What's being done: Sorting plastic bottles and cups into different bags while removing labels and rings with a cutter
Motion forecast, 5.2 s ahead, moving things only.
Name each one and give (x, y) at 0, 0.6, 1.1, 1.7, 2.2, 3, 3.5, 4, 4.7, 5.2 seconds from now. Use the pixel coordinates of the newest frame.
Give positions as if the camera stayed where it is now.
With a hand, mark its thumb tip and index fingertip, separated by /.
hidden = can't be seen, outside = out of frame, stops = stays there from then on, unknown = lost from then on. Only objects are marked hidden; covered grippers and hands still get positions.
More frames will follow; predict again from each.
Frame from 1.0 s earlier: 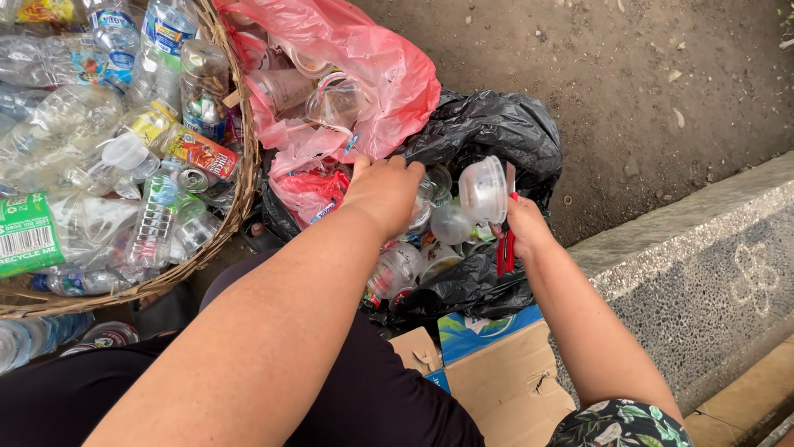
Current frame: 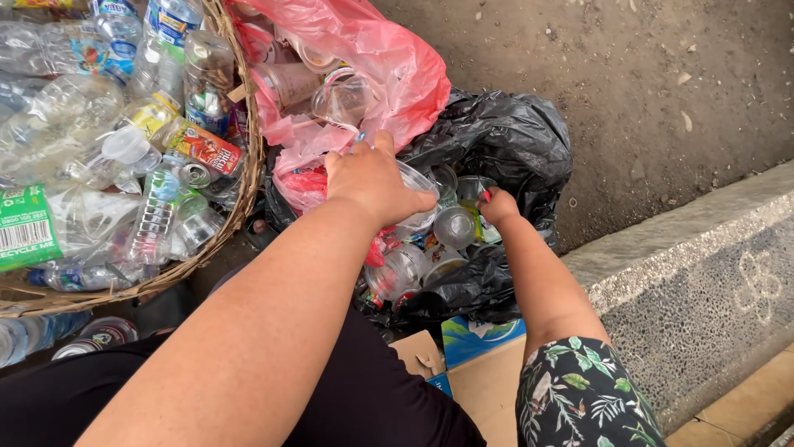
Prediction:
red box cutter: (486, 196) (498, 205) (492, 200) (527, 219) (491, 216) (504, 208) (478, 207) (468, 235) (513, 229) (516, 224)
clear plastic cup: (412, 199) (410, 192) (409, 189) (405, 200) (406, 199) (394, 199) (429, 184) (416, 182) (407, 176) (405, 161)
clear plastic cup: hidden hidden hidden (495, 196) (457, 189) (475, 176) (443, 185) (422, 176) (412, 172) (410, 155)
clear plastic cup: (454, 226) (454, 226) (454, 226) (454, 226) (454, 226) (454, 226) (454, 225) (454, 224) (462, 219) (464, 206)
left hand: (438, 196)/(384, 157) (433, 207)/(379, 157) (428, 199)/(379, 151) (413, 207)/(371, 153) (397, 213)/(370, 157) (392, 221)/(382, 163) (435, 224)/(430, 151) (439, 201)/(394, 154) (423, 205)/(388, 148) (424, 183)/(384, 125)
right hand: (479, 204)/(484, 196) (498, 210)/(501, 207) (490, 207)/(498, 206) (510, 201)/(514, 208) (475, 205)/(472, 193) (494, 187)/(498, 184) (458, 184)/(459, 183) (458, 252)/(459, 241) (489, 214)/(494, 214) (491, 212)/(494, 210)

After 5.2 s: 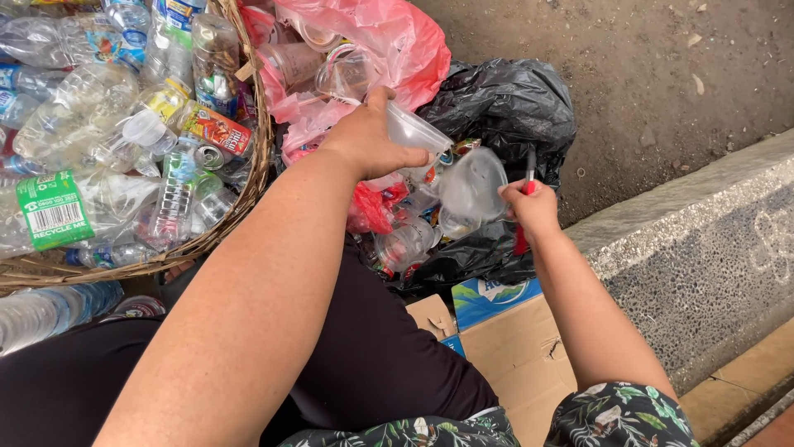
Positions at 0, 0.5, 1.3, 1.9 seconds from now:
red box cutter: (526, 202) (521, 206) (486, 175) (460, 270)
clear plastic cup: (409, 139) (430, 121) (414, 148) (403, 146)
clear plastic cup: (414, 133) (432, 114) (420, 146) (407, 143)
clear plastic cup: (473, 186) (466, 192) (426, 144) (407, 141)
left hand: (429, 159)/(388, 104) (431, 146)/(396, 73) (390, 137)/(398, 100) (365, 131)/(380, 103)
right hand: (501, 191)/(503, 189) (497, 195)/(501, 195) (468, 157)/(470, 156) (462, 284)/(465, 287)

